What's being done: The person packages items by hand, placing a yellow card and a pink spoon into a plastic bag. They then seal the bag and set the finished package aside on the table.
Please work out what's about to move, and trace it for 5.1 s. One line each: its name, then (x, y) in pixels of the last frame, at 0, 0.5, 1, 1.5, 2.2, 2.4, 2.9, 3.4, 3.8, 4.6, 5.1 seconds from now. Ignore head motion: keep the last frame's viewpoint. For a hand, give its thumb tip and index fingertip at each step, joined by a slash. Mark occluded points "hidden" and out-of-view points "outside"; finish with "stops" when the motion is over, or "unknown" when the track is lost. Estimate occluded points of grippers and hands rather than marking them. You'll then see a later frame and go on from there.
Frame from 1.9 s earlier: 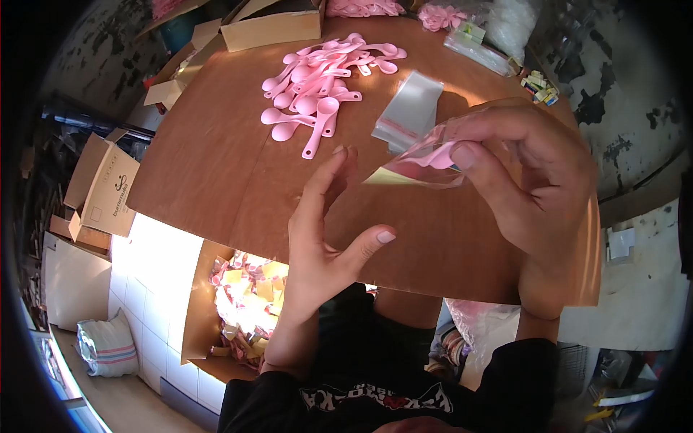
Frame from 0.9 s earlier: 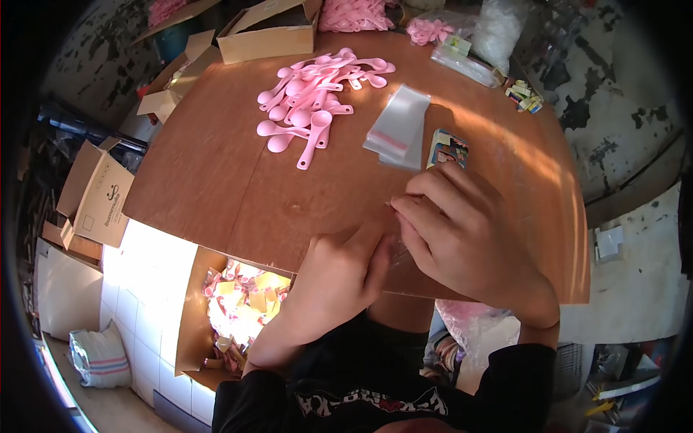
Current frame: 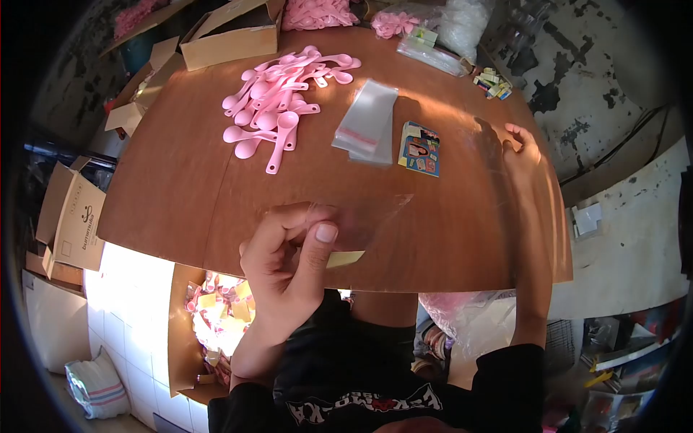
clear bag with yellow card and pink spoon: (352, 236) (402, 187) (376, 216) (370, 219) (376, 241) (375, 242) (359, 259) hidden hidden hidden hidden
clear plastic bag: (365, 118) (365, 118) (365, 118) (365, 118) (365, 118) (365, 118) (365, 118) (365, 118) (364, 116) (342, 244) (300, 262)
left hand: (327, 227)/(324, 209) (373, 222)/(347, 162) (374, 200)/(375, 181) (358, 188)/(365, 178) (346, 204)/(363, 196) (339, 207)/(362, 204) (352, 254)/(348, 235) (241, 333)/(228, 308) (295, 332)/(296, 304) (333, 270)/(328, 268) (296, 262)/(287, 250)
right hand: (505, 140)/(508, 124) (440, 172)/(438, 159) (394, 195)/(391, 181) (397, 186)/(390, 176) (411, 205)/(401, 204) (411, 207)/(399, 208) (387, 249)/(384, 228) (373, 130)/(372, 125) (373, 127)/(372, 128) (405, 194)/(403, 176) (434, 165)/(434, 157)

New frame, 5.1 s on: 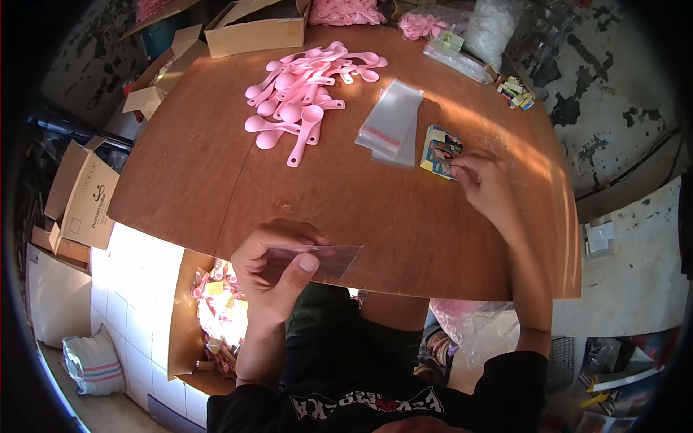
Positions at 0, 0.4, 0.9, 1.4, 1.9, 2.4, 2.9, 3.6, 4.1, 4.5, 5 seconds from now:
clear plastic bag: (323, 260) (343, 239) (337, 241) (354, 244) (335, 244) (294, 245) (295, 227) (365, 229) (392, 168) (372, 241) (429, 245)
yellow card with printed front: (443, 152) (426, 191) (366, 229) (353, 255) (328, 270) (292, 275) (295, 256) (361, 261) (379, 174) (371, 266) (414, 270)
pink plastic spoon: (326, 105) (326, 105) (326, 105) (326, 105) (326, 105) (326, 103) (375, 103) (372, 202) (387, 159) (372, 228) hidden
left hand: (316, 259)/(308, 246) (339, 227)/(329, 200) (364, 246)/(358, 207) (368, 238)/(368, 205) (355, 252)/(344, 217) (312, 257)/(302, 228) (315, 232)/(302, 201) (382, 247)/(368, 201) (376, 227)/(341, 159) (373, 192)/(380, 173) (400, 229)/(410, 201)
right hand: (457, 171)/(458, 163) (477, 181)/(475, 166) (400, 206)/(401, 192) (387, 245)/(378, 230) (372, 251)/(354, 243) (335, 110)/(335, 96) (412, 71)/(412, 56) (388, 171)/(385, 154) (423, 149)/(416, 136) (405, 189)/(401, 171) (451, 195)/(451, 185)

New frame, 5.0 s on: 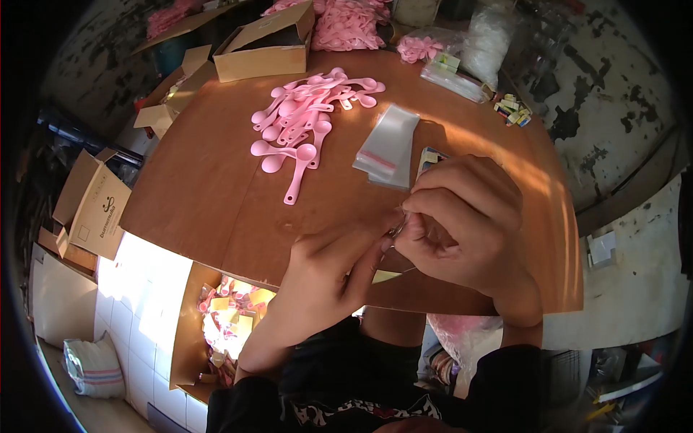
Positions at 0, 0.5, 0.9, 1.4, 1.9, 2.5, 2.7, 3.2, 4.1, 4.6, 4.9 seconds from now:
clear plastic bag: (390, 251) (349, 212) (377, 225) (427, 261) (389, 266) (394, 252) (393, 250) (393, 251) (390, 259) (385, 294) (305, 333)
yellow card with printed front: (383, 275) (377, 257) (373, 243) (418, 278) (385, 277) (387, 270) (386, 265) (390, 264) (388, 266) (383, 301) (303, 338)
pink plastic spoon: hidden hidden hidden (446, 261) (397, 252) (400, 235) (400, 229) (404, 229) (403, 231) (401, 265) (309, 314)
left hand: (381, 243)/(389, 218) (309, 217)/(309, 187) (361, 221)/(366, 198) (394, 267)/(370, 195) (397, 266)/(398, 238) (388, 235)/(389, 222) (383, 226)/(385, 219) (375, 226)/(380, 216) (370, 235)/(380, 229) (375, 313)/(381, 265) (296, 334)/(297, 316)
right hand: (424, 211)/(421, 202) (526, 154)/(527, 145) (448, 214)/(445, 180) (443, 252)/(452, 241) (421, 241)/(430, 218) (404, 229)/(401, 225) (414, 226)/(410, 217) (422, 230)/(419, 220) (423, 244)/(414, 239) (408, 293)/(413, 280) (434, 360)/(430, 339)

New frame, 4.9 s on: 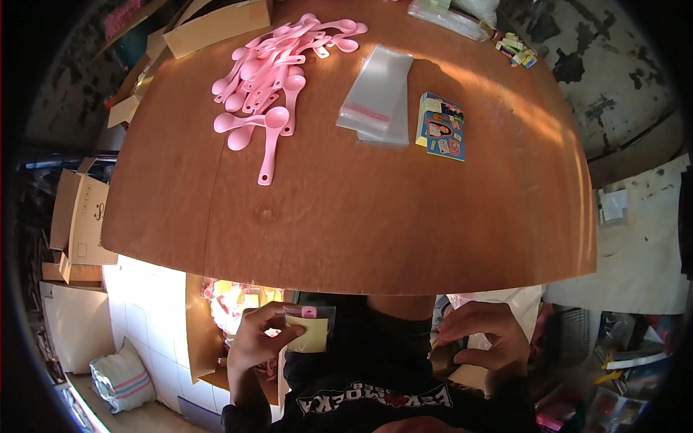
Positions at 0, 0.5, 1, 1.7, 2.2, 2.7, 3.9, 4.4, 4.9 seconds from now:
clear plastic bag: (376, 91) (376, 91) (373, 89) (374, 259) (367, 229) (353, 212) (352, 253) (290, 248) (266, 258)
yellow card with printed front: (442, 128) (442, 128) (442, 128) (442, 128) (450, 115) (434, 154) (357, 268) (299, 283) (273, 285)
left hand: (299, 330)/(296, 310) (303, 322)/(294, 291) (328, 341)/(327, 309) (369, 281)/(372, 268) (362, 238)/(360, 221) (355, 213)/(352, 187) (371, 243)/(367, 202) (313, 247)/(289, 200) (283, 247)/(252, 205)
right hand: (452, 357)/(447, 337) (410, 125)/(408, 116) (376, 97)/(382, 97) (413, 260)/(400, 249) (456, 150)/(455, 139) (490, 131)/(491, 121) (390, 247)/(369, 227) (306, 211)/(291, 199) (297, 97)/(286, 90)

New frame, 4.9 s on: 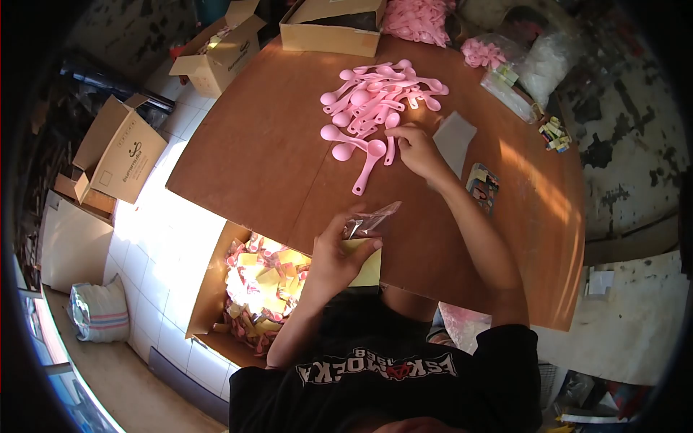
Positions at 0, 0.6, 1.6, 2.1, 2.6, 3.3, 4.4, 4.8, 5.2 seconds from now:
clear plastic bag: (364, 245) (406, 232) (439, 244) (444, 259) (459, 267) (464, 268) (467, 244) (477, 224) (449, 237)
yellow card with printed front: (362, 263) (401, 256) (434, 264) (439, 282) (442, 292) (445, 306) (467, 265) (457, 258) (448, 251)
pink plastic spoon: (391, 135) (471, 189) (453, 225) (447, 250) (453, 267) (465, 261) (466, 240) (469, 222) (443, 229)
left hand: (377, 241)/(365, 208) (417, 236)/(403, 194) (444, 249)/(443, 211) (450, 263)/(448, 226) (446, 273)/(455, 256) (464, 274)/(472, 238) (470, 252)/(461, 194) (463, 257)/(462, 184) (454, 245)/(455, 205)
right hand: (397, 140)/(389, 131) (477, 195)/(479, 184) (473, 211)/(472, 198) (467, 238)/(471, 227) (483, 253)/(490, 248) (488, 253)/(497, 244) (487, 234)/(488, 213) (485, 219)/(486, 214) (497, 228)/(495, 204)

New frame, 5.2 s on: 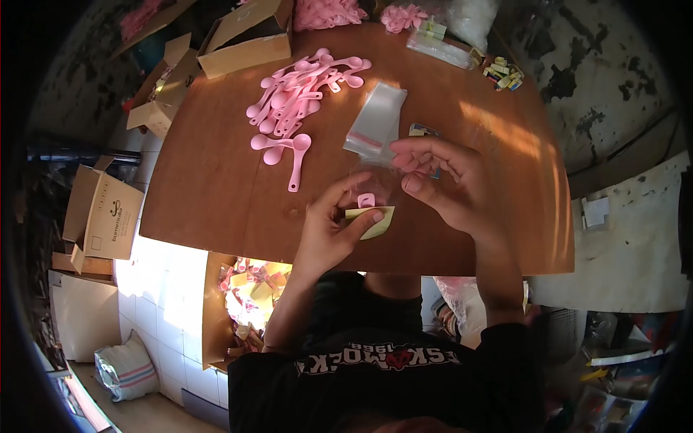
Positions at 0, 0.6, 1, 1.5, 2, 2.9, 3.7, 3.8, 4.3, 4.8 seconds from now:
clear plastic bag: (370, 208) (385, 218) (385, 216) (384, 220) (382, 228) (372, 238) hidden hidden hidden hidden
yellow card with printed front: (370, 222) (380, 240) (381, 233) (383, 232) (380, 236) (371, 245) hidden hidden hidden hidden
pink plastic spoon: (366, 201) (378, 210) (383, 205) (383, 201) (381, 203) (376, 214) hidden hidden hidden hidden
left hand: (379, 214)/(368, 173) (385, 218)/(385, 191) (376, 196)/(386, 191) (372, 197)/(383, 193) (369, 201)/(381, 192) (368, 226)/(370, 217) (288, 297)/(281, 277) (305, 290)/(301, 270) (329, 309)/(336, 293) (355, 269)/(363, 250)
right hand: (401, 183)/(394, 158) (404, 204)/(401, 199) (403, 198)/(400, 192) (405, 196)/(400, 187) (406, 204)/(400, 201) (387, 231)/(388, 218) (403, 178)/(401, 171) (383, 147)/(382, 138) (376, 129)/(377, 127) (384, 122)/(378, 115)

